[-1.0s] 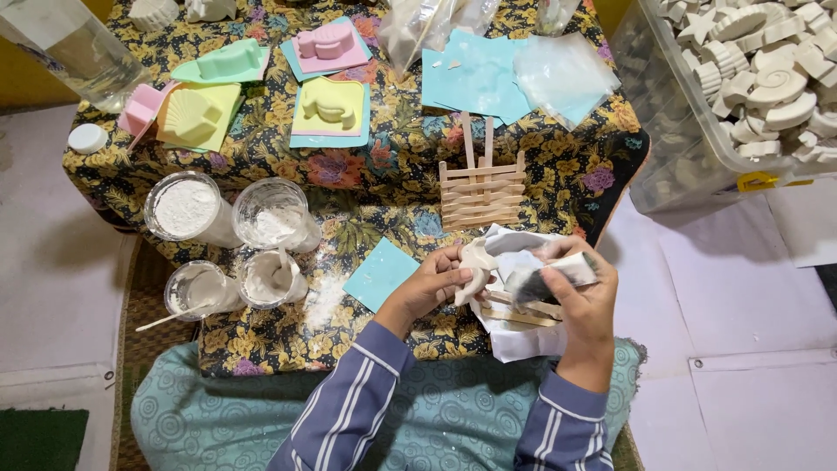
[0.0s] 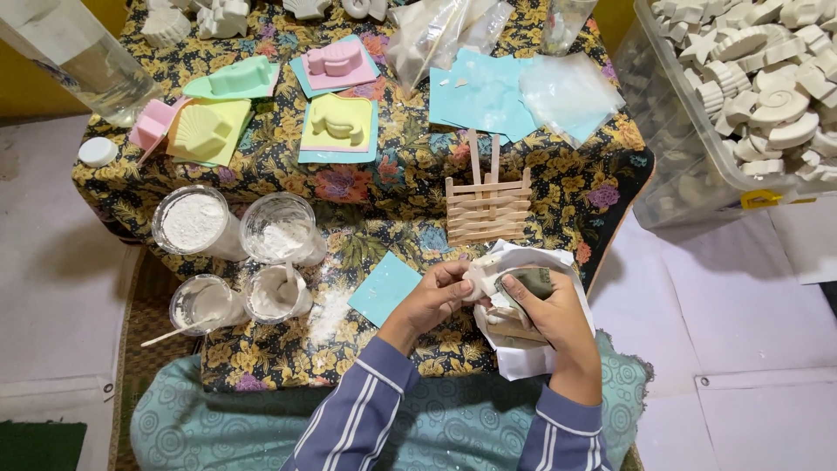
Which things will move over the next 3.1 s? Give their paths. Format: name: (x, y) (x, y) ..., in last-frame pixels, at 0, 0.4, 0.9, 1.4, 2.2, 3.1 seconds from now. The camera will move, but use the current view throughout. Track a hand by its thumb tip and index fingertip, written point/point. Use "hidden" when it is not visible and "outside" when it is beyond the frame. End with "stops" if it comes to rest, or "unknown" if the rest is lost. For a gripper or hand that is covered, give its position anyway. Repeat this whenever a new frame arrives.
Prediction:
small white plaster figure: (479, 279) (485, 287) (478, 278) (477, 279) (482, 289) (498, 297)
dark folded sandpaper piece: (527, 283) (529, 290) (528, 300) (519, 293) (521, 299) (549, 298)
left hand: (474, 283)/(488, 274) (480, 291)/(493, 282) (471, 277)/(488, 271) (465, 279)/(486, 271) (468, 285)/(485, 278) (488, 290)/(499, 306)
right hand: (506, 277)/(505, 284) (501, 276)/(520, 294) (498, 298)/(520, 308) (486, 297)/(507, 301) (483, 310)/(506, 307) (516, 288)/(514, 278)

